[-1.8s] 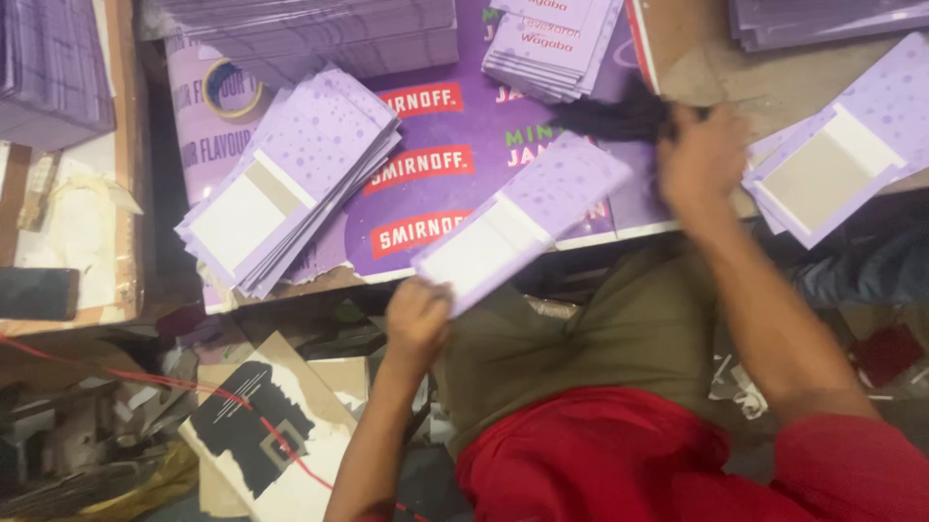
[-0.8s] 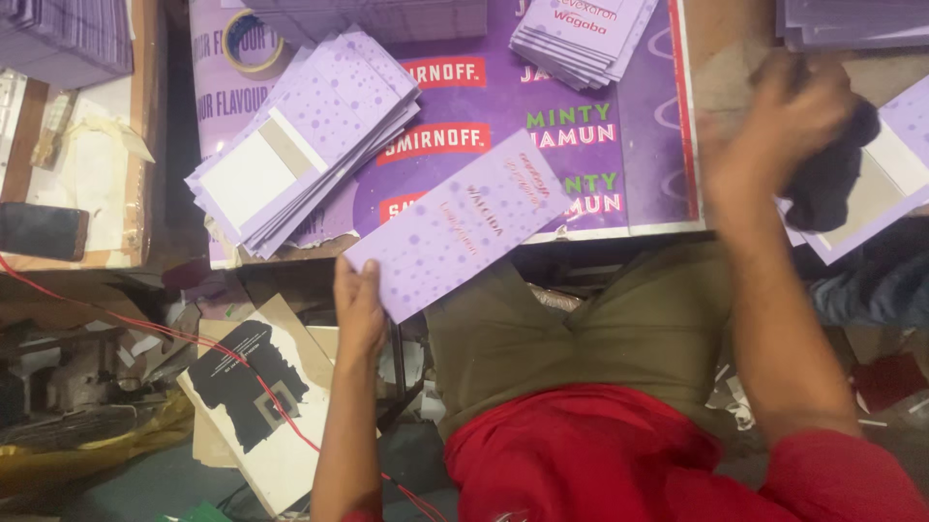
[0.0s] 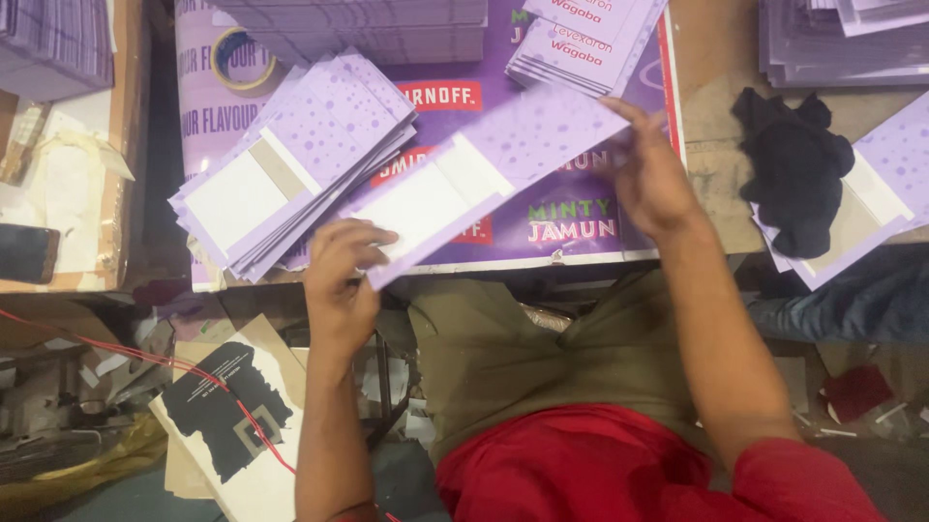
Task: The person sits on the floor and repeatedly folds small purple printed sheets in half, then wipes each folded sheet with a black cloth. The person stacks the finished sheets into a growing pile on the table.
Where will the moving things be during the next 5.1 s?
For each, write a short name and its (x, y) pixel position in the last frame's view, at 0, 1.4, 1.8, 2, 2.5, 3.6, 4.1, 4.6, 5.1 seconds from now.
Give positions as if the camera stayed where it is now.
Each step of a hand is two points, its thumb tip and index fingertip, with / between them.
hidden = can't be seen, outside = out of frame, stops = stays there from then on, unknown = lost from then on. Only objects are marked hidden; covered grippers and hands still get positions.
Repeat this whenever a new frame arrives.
black cloth: (794, 168) (794, 168) (794, 168) (794, 168) (794, 168) (794, 168) (799, 151) (835, 169) (813, 142)
purple printed sheet: (486, 181) (480, 232) (457, 239) (458, 240) (495, 213) (471, 225) (284, 179) stops
purple printed sheet: (595, 12) (595, 12) (595, 12) (595, 12) (595, 12) (595, 12) (595, 12) outside (635, 118)
left hand: (381, 267)/(380, 265) (519, 216)/(486, 174) (508, 244)/(502, 222) (511, 248)/(489, 207) (476, 219)/(431, 187) (399, 272)/(389, 253) (240, 251)/(171, 246) outside (518, 206)/(515, 192)
right hand: (628, 127)/(596, 124) (559, 230)/(567, 218) (485, 273)/(488, 241) (495, 255)/(497, 221) (507, 204)/(512, 190) (522, 214)/(521, 180) (770, 157)/(857, 116) (711, 146)/(778, 112) (793, 185)/(842, 152)

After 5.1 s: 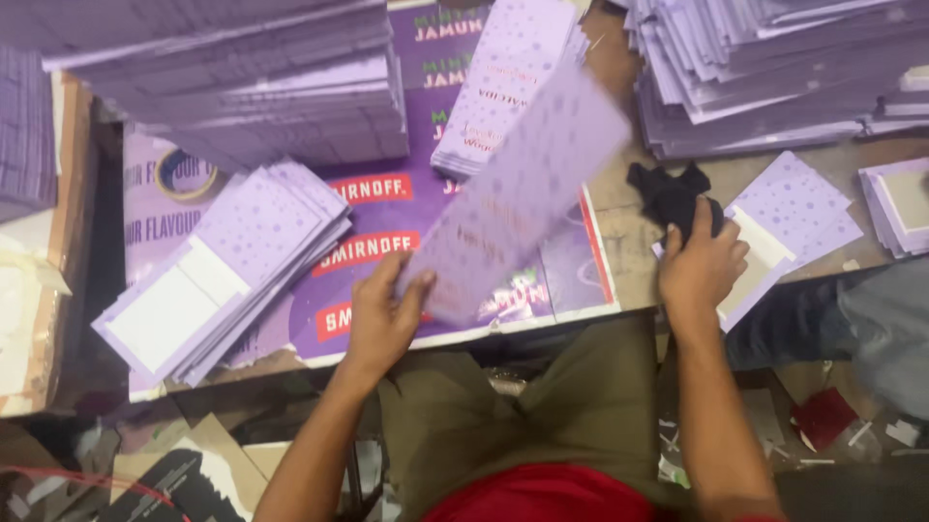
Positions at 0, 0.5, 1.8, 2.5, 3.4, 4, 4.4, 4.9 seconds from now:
black cloth: (676, 200) (449, 265) (525, 243) (463, 276) (484, 210) (499, 228) (428, 287) (511, 217)
purple printed sheet: (515, 196) (476, 291) (396, 288) (407, 277) (414, 266) (407, 277) (412, 310) (416, 303)
left hand: (423, 281)/(420, 268) (402, 315)/(415, 297) (345, 265)/(306, 240) (437, 219)/(426, 196) (373, 278)/(364, 252) (415, 331)/(354, 250) (414, 349)/(410, 341) (404, 355)/(400, 345)
right hand: (672, 236)/(705, 205) (479, 283)/(479, 257) (539, 252)/(550, 230) (469, 280)/(477, 260) (478, 219)/(496, 204) (509, 239)/(527, 223) (437, 324)/(442, 291) (525, 249)/(540, 232)

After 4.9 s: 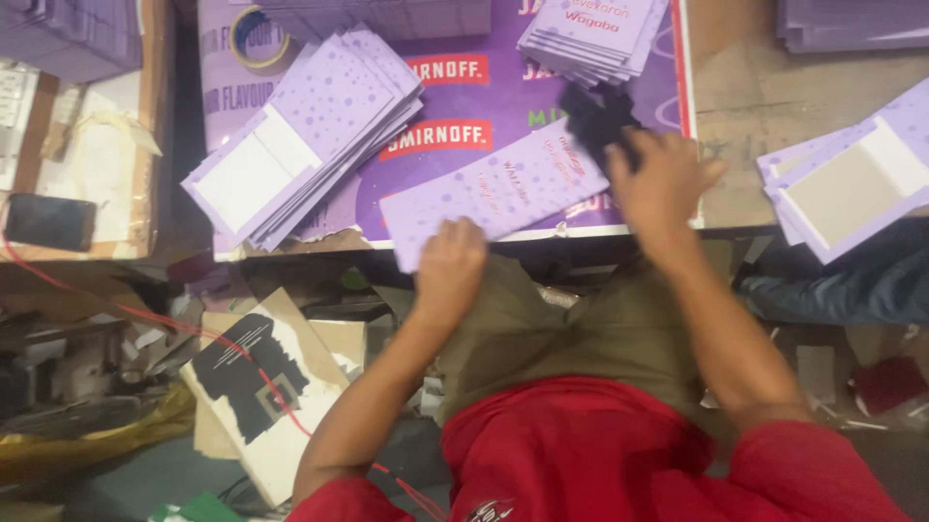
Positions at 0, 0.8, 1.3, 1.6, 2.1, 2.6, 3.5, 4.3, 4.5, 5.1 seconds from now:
black cloth: (601, 122) (839, 136) stops
purple printed sheet: (496, 193) (495, 183) (495, 184) (494, 182) (494, 184) (496, 184) (495, 182) (493, 183) (491, 179) (472, 193)
left hand: (472, 249)/(470, 238) (547, 212)/(513, 128) (543, 207)/(514, 137) (543, 205)/(512, 136) (541, 211)/(515, 139) (542, 212)/(513, 140) (541, 207)/(516, 136) (541, 208)/(517, 139) (541, 208)/(518, 139) (536, 210)/(516, 153)
right hand: (616, 155)/(637, 138) (547, 147)/(582, 103) (530, 125)/(559, 105) (560, 178)/(583, 141) (547, 143)/(575, 119) (534, 127)/(564, 102) (566, 200)/(589, 136) (542, 157)/(576, 111) (558, 195)/(585, 133) (533, 198)/(530, 159)

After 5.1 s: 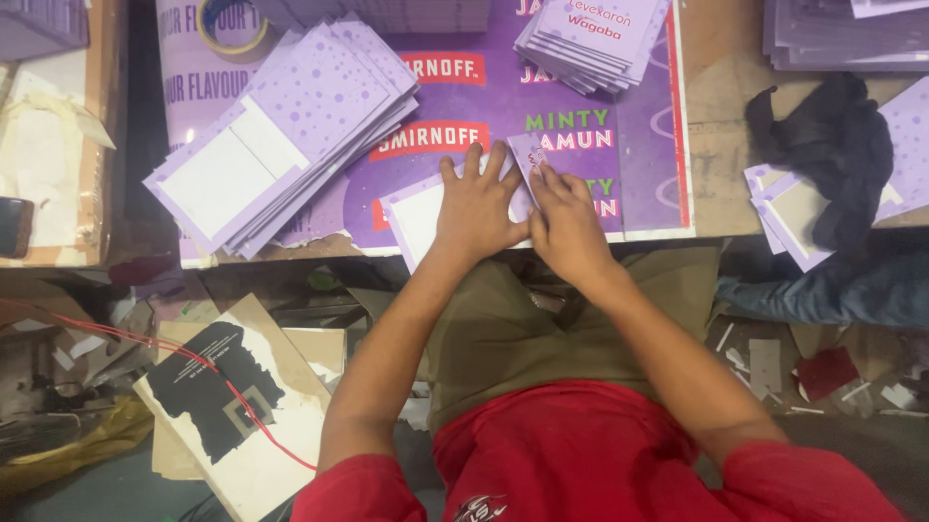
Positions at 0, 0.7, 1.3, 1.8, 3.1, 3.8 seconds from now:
black cloth: (830, 152) (830, 152) (830, 152) (830, 152) (840, 136) (838, 139)
purple printed sheet: (472, 203) (471, 205) (488, 192) (490, 188) (272, 149) (272, 149)
purple printed sheet: (599, 23) (599, 23) (599, 23) (599, 23) outside outside
left hand: (538, 221)/(517, 162) (510, 213)/(494, 171) (500, 233)/(460, 163) (491, 217)/(454, 153) (671, 37)/outside outside
right hand: (537, 210)/(536, 171) (514, 205)/(525, 162) (547, 201)/(542, 182) (534, 214)/(531, 198) (817, 165)/(863, 143) (815, 168)/(866, 142)

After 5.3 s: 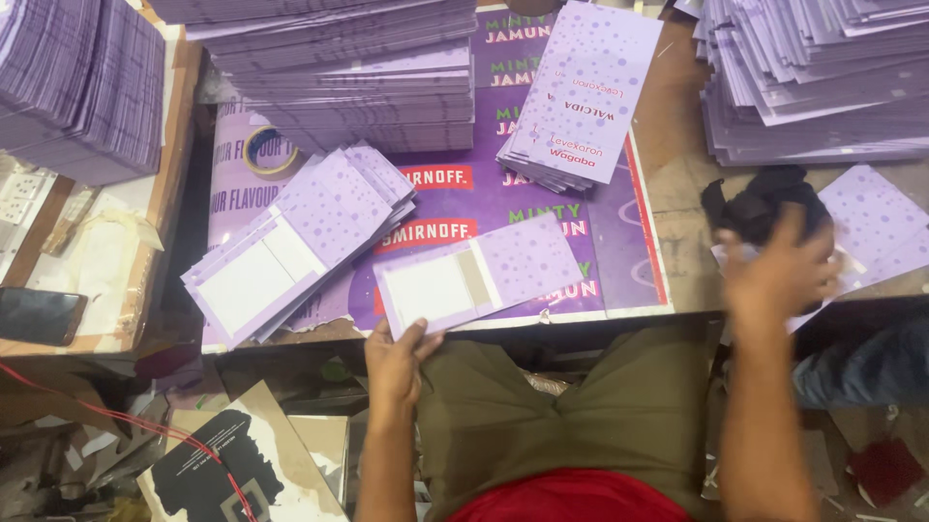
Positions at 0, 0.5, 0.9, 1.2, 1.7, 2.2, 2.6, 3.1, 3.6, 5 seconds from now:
black cloth: (769, 215) (529, 265) (486, 229) (532, 210) (497, 220) (489, 290) (466, 243) (553, 236) (800, 267) (800, 267)
purple printed sheet: (478, 277) (480, 295) (451, 308) (413, 318) (441, 314) (462, 307) (450, 306) (444, 306) (439, 267) (467, 303)
left hand: (422, 320)/(418, 309) (443, 359)/(448, 365) (423, 367)/(428, 373) (382, 387)/(391, 390) (404, 378)/(413, 389) (387, 355)/(410, 325) (387, 353)/(406, 324) (371, 365)/(391, 331) (389, 349)/(398, 359) (518, 315)/(496, 260)
right hand: (723, 240)/(778, 216) (536, 291)/(552, 268) (490, 252)/(507, 227) (525, 230)/(545, 204) (499, 247)/(495, 215) (498, 308)/(482, 277) (467, 260)/(466, 240) (554, 265)/(556, 243) (649, 249)/(674, 214) (516, 269)/(540, 224)

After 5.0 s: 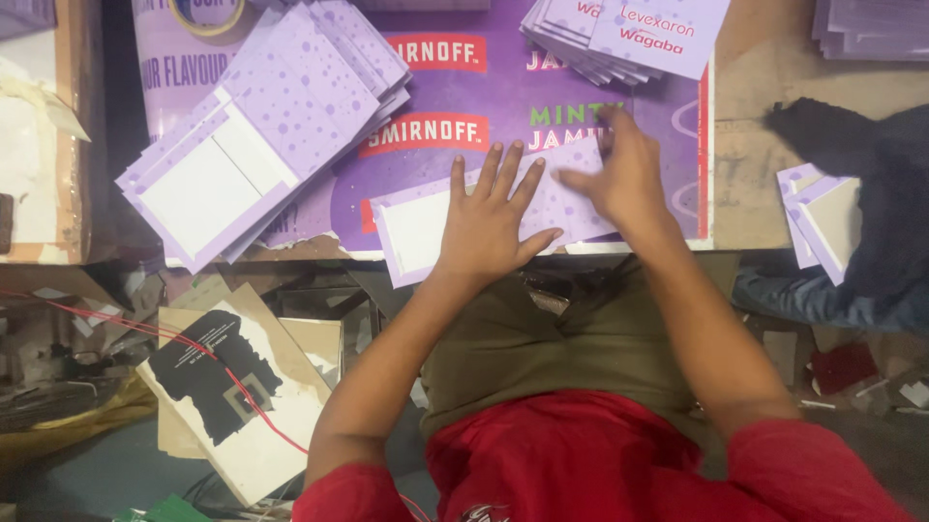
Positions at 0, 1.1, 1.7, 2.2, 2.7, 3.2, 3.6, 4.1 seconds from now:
purple printed sheet: (493, 212) (499, 215) (445, 231) (495, 207) (490, 216) (504, 196) (554, 156) (365, 176)
left hand: (559, 233)/(537, 160) (516, 225)/(497, 183) (508, 244)/(486, 178) (498, 227)/(469, 167) (421, 268)/(379, 250) (461, 229)/(459, 200) (608, 173)/(577, 150) (286, 262)/(254, 233)
right hand: (559, 173)/(598, 113) (588, 208)/(592, 183) (501, 258)/(506, 232) (511, 216)/(508, 195) (504, 180)/(513, 171) (515, 178)/(512, 162) (580, 188)/(582, 173) (556, 139)/(567, 122)

